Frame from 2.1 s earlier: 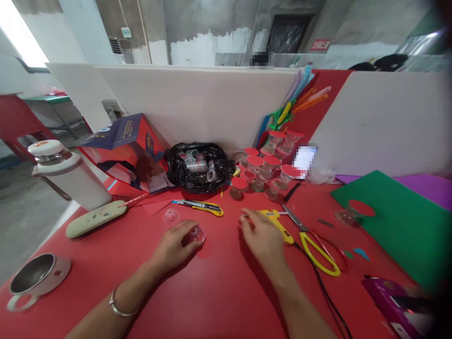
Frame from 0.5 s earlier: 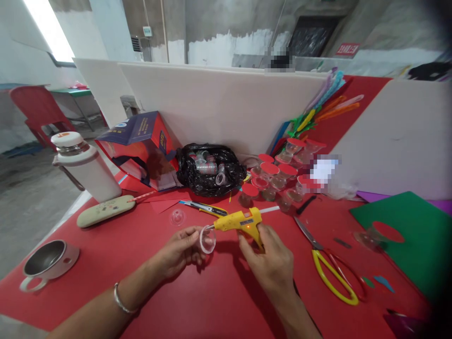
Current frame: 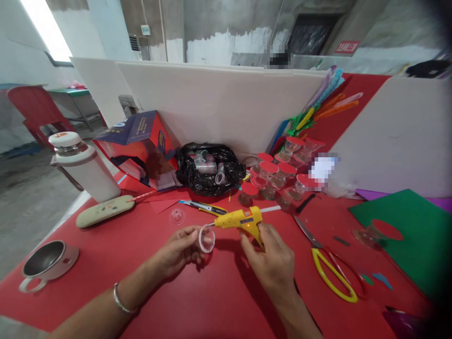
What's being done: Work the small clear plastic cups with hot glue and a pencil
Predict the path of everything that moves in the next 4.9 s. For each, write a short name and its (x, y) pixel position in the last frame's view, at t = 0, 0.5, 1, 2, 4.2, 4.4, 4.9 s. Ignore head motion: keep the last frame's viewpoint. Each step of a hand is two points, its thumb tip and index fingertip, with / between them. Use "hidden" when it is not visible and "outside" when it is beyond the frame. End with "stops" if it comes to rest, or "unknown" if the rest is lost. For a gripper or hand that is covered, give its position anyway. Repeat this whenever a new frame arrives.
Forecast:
small clear plastic cup: (206, 238) (205, 237) (205, 238) (201, 233) (194, 223) stops
yellow hot glue gun: (244, 219) (245, 220) (243, 222) (236, 227) (238, 225) stops
left hand: (198, 231)/(210, 237) (197, 229)/(208, 238) (199, 231)/(210, 237) (195, 226)/(206, 230) (187, 219)/(194, 220) stops
right hand: (248, 231)/(250, 229) (250, 231)/(250, 229) (247, 234)/(246, 233) (242, 237)/(242, 238) (243, 237)/(242, 233) stops

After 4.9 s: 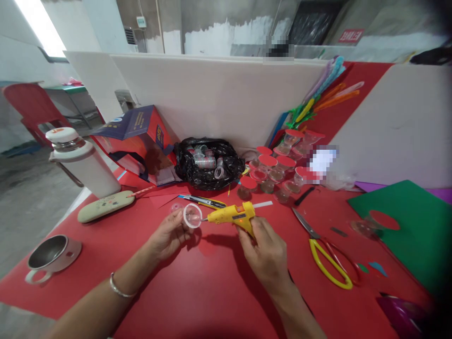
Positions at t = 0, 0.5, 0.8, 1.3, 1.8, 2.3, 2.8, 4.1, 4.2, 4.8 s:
small clear plastic cup: (192, 217) (193, 219) (194, 221) (197, 225) (199, 227) (202, 229) (202, 229) (213, 238) stops
yellow hot glue gun: (238, 215) (240, 214) (240, 214) (242, 213) (242, 213) (240, 214) (237, 215) (261, 222) (267, 224) (267, 224)
left hand: (185, 213)/(192, 216) (186, 215)/(193, 215) (187, 216)/(195, 218) (190, 217)/(197, 224) (193, 221)/(202, 227) (195, 221)/(203, 228) (195, 222)/(204, 229) (215, 246)/(218, 233) stops
right hand: (244, 227)/(241, 223) (245, 225)/(244, 221) (246, 225)/(244, 220) (246, 225)/(245, 219) (246, 225)/(246, 220) (245, 226)/(244, 221) (243, 227)/(241, 224) (270, 223)/(263, 211) (255, 227)/(244, 218) (234, 234)/(221, 226)

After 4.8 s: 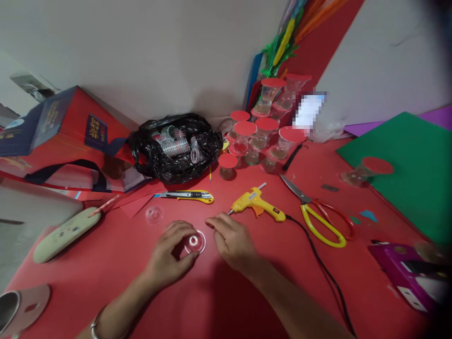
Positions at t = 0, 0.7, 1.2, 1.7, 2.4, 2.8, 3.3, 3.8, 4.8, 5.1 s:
small clear plastic cup: (194, 242) (194, 242) (190, 247) (191, 247) (190, 247) (190, 251) (189, 256) hidden hidden hidden
left hand: (197, 249)/(199, 237) (194, 247)/(198, 237) (196, 256)/(193, 230) (182, 259)/(196, 245) (181, 258)/(196, 248) (179, 254)/(197, 249) (178, 256)/(197, 251) (182, 258)/(196, 252) (185, 256)/(195, 252) (186, 255)/(195, 251)
right hand: (219, 229)/(204, 223) (217, 233)/(201, 227) (207, 249)/(189, 245) (204, 250)/(192, 248) (202, 252)/(191, 250) (193, 262)/(189, 255) (192, 263)/(190, 255) (193, 259)/(192, 256) (196, 257)/(191, 253) (195, 256)/(190, 253)

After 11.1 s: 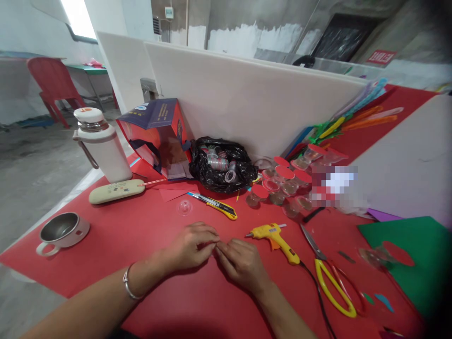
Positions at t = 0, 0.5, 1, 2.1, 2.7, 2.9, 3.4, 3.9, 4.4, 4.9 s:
left hand: (214, 243)/(220, 248) (213, 244)/(222, 246) (213, 247)/(222, 246) (212, 252)/(220, 243) (214, 252)/(222, 244) (216, 251)/(222, 245) (216, 251)/(222, 244) (217, 248)/(223, 243) (211, 244)/(225, 245) (204, 244)/(223, 245)
right hand: (219, 250)/(215, 249) (219, 250)/(215, 248) (219, 251)/(215, 248) (222, 254)/(213, 242) (218, 256)/(212, 241) (217, 257)/(212, 241) (217, 257)/(212, 240) (217, 258)/(212, 240) (217, 255)/(214, 245) (218, 255)/(215, 247)

